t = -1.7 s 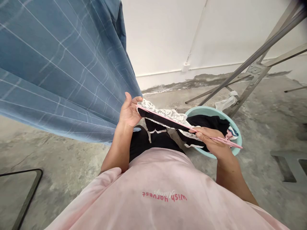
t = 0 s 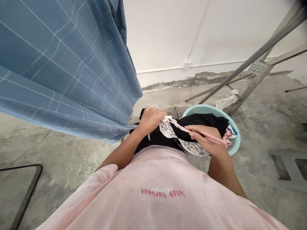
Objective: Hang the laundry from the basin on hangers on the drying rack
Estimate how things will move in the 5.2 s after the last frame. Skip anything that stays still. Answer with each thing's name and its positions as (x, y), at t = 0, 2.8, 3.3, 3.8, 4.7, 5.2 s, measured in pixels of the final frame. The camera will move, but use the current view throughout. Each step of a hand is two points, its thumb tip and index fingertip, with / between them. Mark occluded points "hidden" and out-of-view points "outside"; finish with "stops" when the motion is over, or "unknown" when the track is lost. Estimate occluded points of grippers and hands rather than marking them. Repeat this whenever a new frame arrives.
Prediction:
black blouse with white lace collar: (175, 134) outside outside outside stops

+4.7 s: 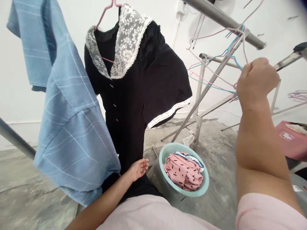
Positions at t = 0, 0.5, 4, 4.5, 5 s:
pale pink wire hanger: (222, 51) (172, 142) (228, 148) (247, 166) (190, 161)
pink sweater with black dashes: (183, 172) (183, 172) (187, 163) (176, 148) (177, 146)
left hand: (144, 160)/(148, 161) (145, 158)/(149, 160) (181, 169)/(181, 155) (169, 131)/(172, 131) unknown
right hand: (246, 60)/(250, 71) (177, 153)/(178, 158) (195, 140)/(195, 140) (225, 142)/(225, 143) (187, 152)/(189, 147)

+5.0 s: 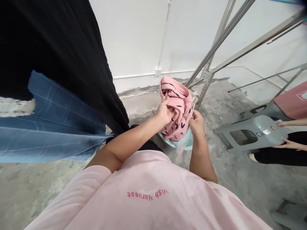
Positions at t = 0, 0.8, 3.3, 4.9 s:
pale pink wire hanger: (188, 125) (244, 142) (203, 104) (188, 105)
pink sweater with black dashes: (176, 110) (180, 123) (167, 126) (171, 124)
right hand: (186, 116)/(189, 111) (210, 115)/(206, 118) (213, 108)/(209, 110) (200, 110)/(191, 119)

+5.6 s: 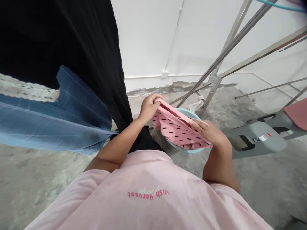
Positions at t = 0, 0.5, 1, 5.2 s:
pale pink wire hanger: (198, 123) (211, 111) (237, 103) hidden
pink sweater with black dashes: (178, 129) (189, 125) (195, 116) (118, 66)
left hand: (159, 103)/(163, 98) (164, 112)/(166, 105) (164, 90)/(159, 86) (159, 122)/(162, 124)
right hand: (190, 123)/(196, 130) (215, 112)/(215, 116) (242, 102)/(244, 107) (168, 129)/(176, 122)

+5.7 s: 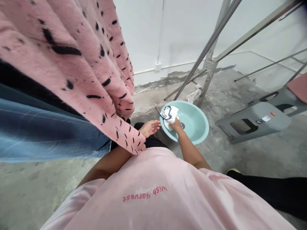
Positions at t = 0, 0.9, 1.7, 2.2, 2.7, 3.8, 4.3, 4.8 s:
white garment with blue trim: (170, 115) (171, 117) (173, 108) (168, 119) (164, 122) (192, 118) (183, 125) (183, 121)
left hand: (158, 121)/(160, 122) (155, 122)/(158, 124) (164, 127)/(155, 110) (160, 115)/(161, 114) (158, 115)/(159, 114) (166, 102)/(155, 83) (176, 120)/(177, 112) (163, 113)/(166, 115)
right hand: (169, 125)/(174, 118) (178, 116)/(178, 115) (185, 104)/(181, 100) (180, 105)/(177, 103) (175, 105)/(175, 103) (217, 104)/(222, 101) (191, 111)/(191, 105) (200, 103)/(197, 104)

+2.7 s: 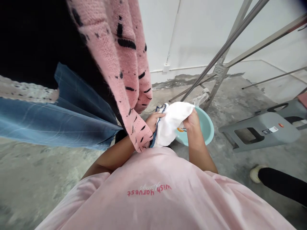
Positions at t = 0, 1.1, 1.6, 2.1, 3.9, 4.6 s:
white garment with blue trim: (172, 121) (201, 119) (192, 126) (190, 122) (174, 136) (173, 133)
left hand: (166, 114)/(167, 113) (177, 102)/(168, 83) (184, 121)/(186, 113) (172, 113)/(174, 115) (178, 128)/(175, 130) (177, 129)/(174, 129)
right hand: (184, 106)/(184, 104) (229, 108)/(234, 105) (202, 112)/(202, 107) (210, 106)/(206, 107) unknown

